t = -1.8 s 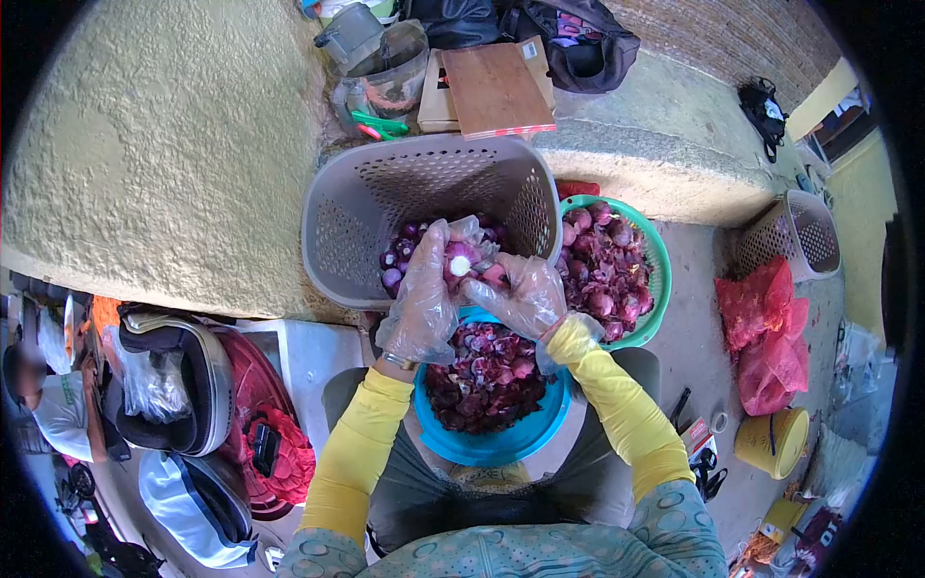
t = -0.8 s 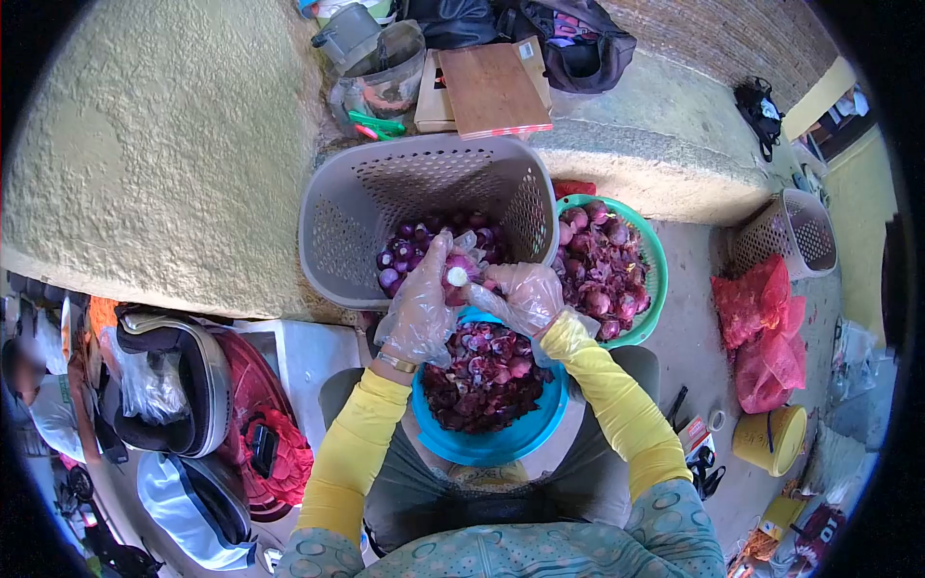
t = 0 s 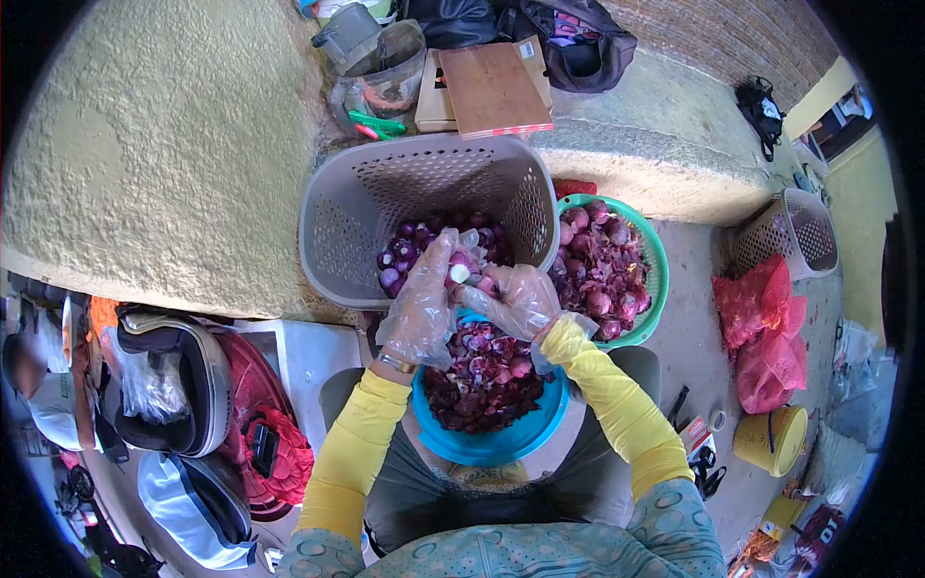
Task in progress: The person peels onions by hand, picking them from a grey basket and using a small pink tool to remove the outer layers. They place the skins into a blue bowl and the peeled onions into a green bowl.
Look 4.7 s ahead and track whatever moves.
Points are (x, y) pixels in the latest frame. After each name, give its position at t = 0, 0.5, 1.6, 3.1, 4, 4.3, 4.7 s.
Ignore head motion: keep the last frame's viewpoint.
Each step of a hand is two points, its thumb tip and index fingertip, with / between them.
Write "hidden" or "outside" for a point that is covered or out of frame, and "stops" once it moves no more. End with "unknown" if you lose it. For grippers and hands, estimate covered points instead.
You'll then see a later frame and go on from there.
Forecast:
pink utility knife: (487, 285) (488, 302) (511, 330) (508, 311) (488, 294) (490, 278) (493, 277)
left hand: (440, 238)/(466, 233) (476, 291)/(469, 249) (438, 237)/(456, 234) (437, 238)/(461, 238) (409, 227)/(451, 229) (422, 230)/(463, 230) (431, 233)/(466, 231)
right hand: (461, 298)/(479, 285) (467, 314)/(491, 302) (472, 391)/(489, 362) (462, 335)/(488, 319) (455, 327)/(483, 305) (456, 305)/(482, 289) (460, 295)/(481, 286)

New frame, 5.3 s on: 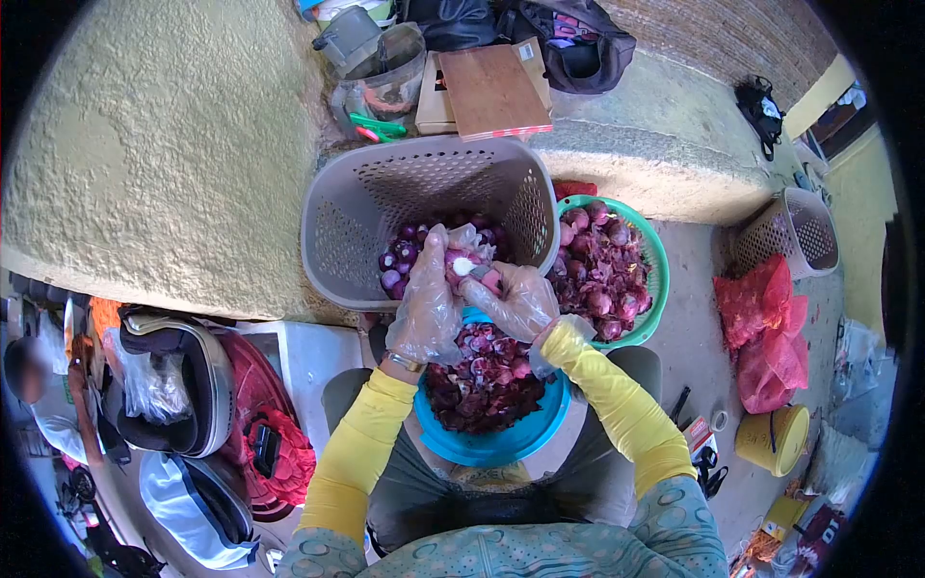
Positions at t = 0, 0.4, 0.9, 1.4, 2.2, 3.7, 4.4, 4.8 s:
red onion: (461, 269) (461, 268) (461, 269) (462, 279) (462, 279) (461, 280) (433, 268) (429, 266)
pink utility knife: (493, 279) (494, 277) (494, 278) (495, 286) (490, 286) (494, 285) (480, 337) (515, 325)
left hand: (429, 232)/(464, 232) (428, 232)/(464, 234) (429, 234)/(462, 234) (445, 234)/(469, 232) (438, 238)/(465, 239) (434, 235)/(467, 236) (419, 235)/(433, 237) (419, 240)/(439, 229)
right hand: (461, 290)/(480, 279) (463, 289)/(485, 277) (469, 282)/(485, 287) (469, 297)/(491, 290) (460, 309)/(490, 286) (467, 296)/(482, 281) (457, 361)/(480, 341) (468, 385)/(496, 357)

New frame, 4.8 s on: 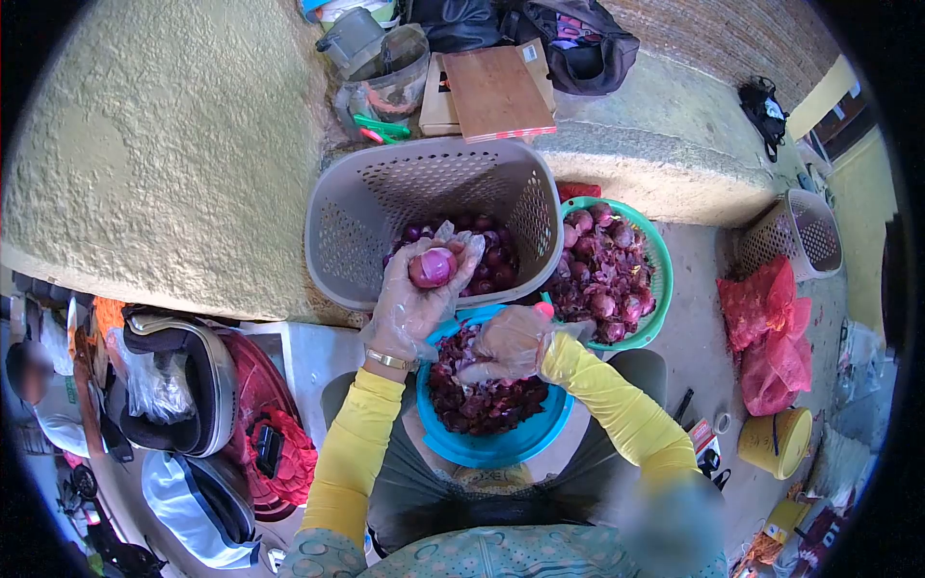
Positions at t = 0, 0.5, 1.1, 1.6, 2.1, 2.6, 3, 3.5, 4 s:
red onion: (432, 267) (444, 265) (441, 260) (463, 282) (467, 279) (466, 279) (452, 272) (448, 270) (461, 277)
pink utility knife: (517, 327) (519, 328) (515, 328) (503, 288) (500, 289) (495, 295) (512, 325) (514, 331) (500, 280)
left hand: (422, 241)/(441, 231) (432, 235)/(446, 238) (424, 227)/(448, 237) (453, 240)/(482, 254) (459, 250)/(481, 253) (454, 248)/(472, 245) (437, 238)/(454, 235) (432, 235)/(457, 239) (455, 255)/(469, 249)
right hand: (470, 386)/(498, 359) (477, 384)/(496, 353) (465, 360)/(489, 337) (469, 315)/(504, 291) (466, 314)/(498, 285) (471, 308)/(491, 300) (465, 361)/(491, 342) (467, 383)/(490, 360) (468, 302)/(503, 284)

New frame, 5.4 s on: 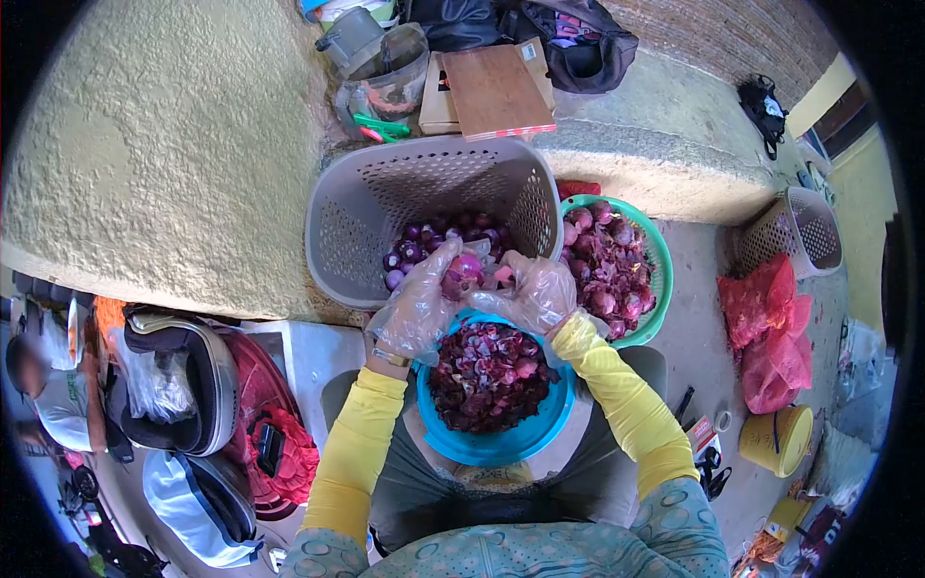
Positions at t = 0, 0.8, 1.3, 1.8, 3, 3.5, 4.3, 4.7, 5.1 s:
red onion: (462, 273) (467, 272) (470, 275) (466, 271) (475, 269) (473, 267) (450, 260) (429, 253) (427, 249)
pink utility knife: (503, 275) (498, 283) (500, 276) (496, 289) (502, 273) (502, 273) (509, 292) (520, 294) (503, 270)
left hand: (451, 241)/(477, 244) (452, 240)/(481, 242) (459, 245)/(488, 249) (451, 238)/(478, 240) (462, 248)/(490, 239) (457, 247)/(477, 240) (421, 227)/(452, 223) (402, 224)/(434, 226) (399, 221)/(435, 221)
right hand: (472, 300)/(507, 281) (469, 295)/(488, 274) (472, 294)/(503, 276) (472, 300)/(495, 293) (471, 287)/(498, 274) (473, 281)/(504, 281) (488, 287)/(483, 275) (507, 255)/(492, 252) (501, 271)/(483, 238)

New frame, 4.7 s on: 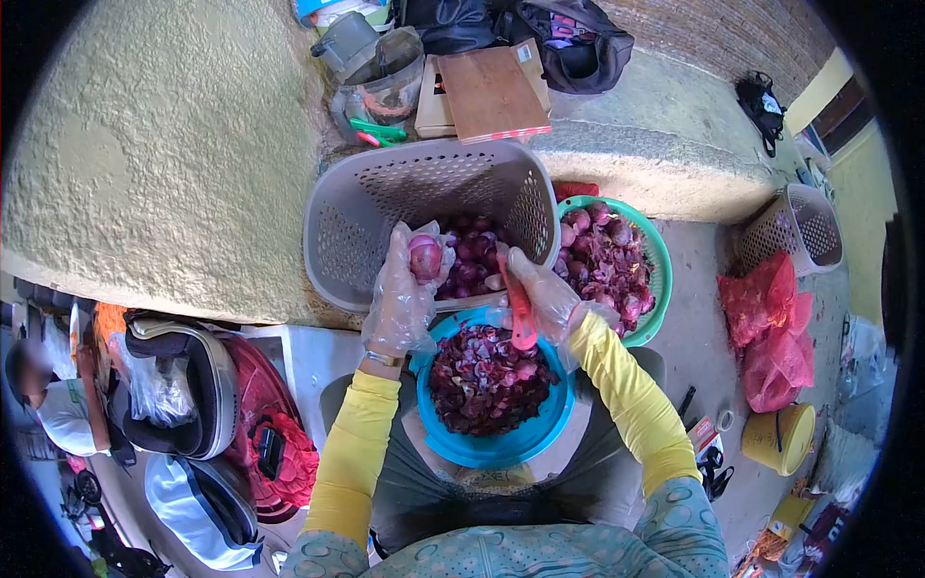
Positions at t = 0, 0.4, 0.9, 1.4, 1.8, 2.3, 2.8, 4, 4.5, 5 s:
red onion: (425, 257) (423, 253) (419, 255) (435, 261) (454, 268) (467, 271) stops
pink utility knife: (516, 296) (498, 273) (490, 253) (499, 255) (499, 268) (503, 272) (503, 280) stops
left hand: (398, 228)/(430, 230) (394, 225)/(431, 225) (390, 226)/(432, 228) (401, 225)/(441, 230) (427, 232)/(456, 239) (442, 240)/(469, 245) stops
right hand: (502, 258)/(488, 255) (496, 275)/(478, 241) (498, 269)/(484, 224) (504, 255)/(481, 236) (483, 277)/(485, 267) (473, 296)/(496, 278) (472, 296)/(494, 292) (477, 290)/(499, 284) (471, 304)/(494, 298) (474, 295)/(502, 284)

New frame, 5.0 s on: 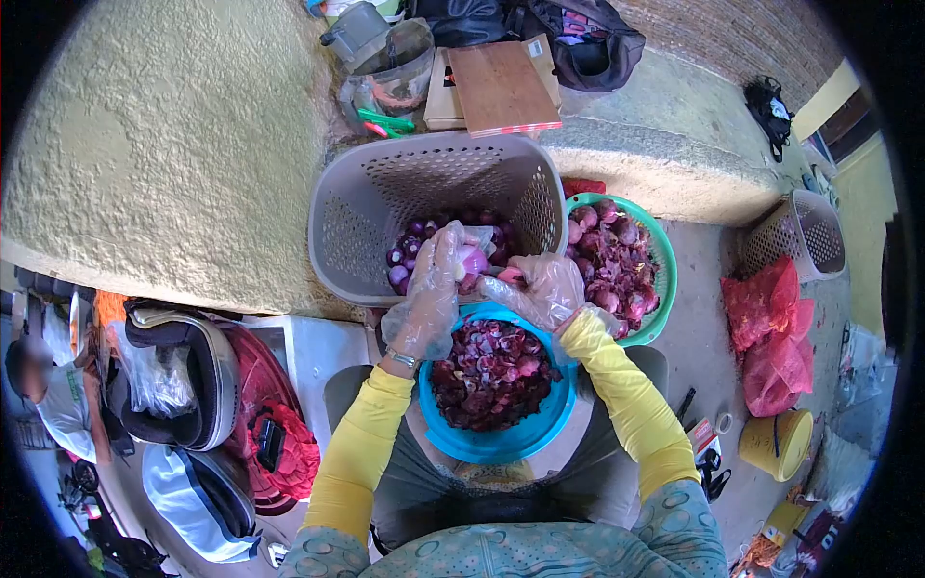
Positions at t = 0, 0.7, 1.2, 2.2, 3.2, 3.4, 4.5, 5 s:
red onion: (470, 266) (471, 266) (472, 269) (472, 269) (471, 285) (458, 278) (458, 265) (468, 268)
pink utility knife: (510, 276) (512, 273) (512, 277) (506, 278) (502, 301) (494, 315) (505, 309) (508, 271)
left hand: (450, 233)/(474, 242) (459, 233)/(479, 244) (464, 245)/(470, 239) (464, 241)/(478, 244) (468, 252)/(486, 255) (453, 240)/(471, 243) (448, 236)/(466, 238) (461, 243)/(490, 244)
right hand: (482, 289)/(510, 279) (481, 296)/(511, 280) (487, 285)/(505, 282) (479, 300)/(506, 284) (480, 317)/(504, 308) (472, 336)/(492, 319) (482, 348)/(500, 317) (479, 298)/(493, 255)

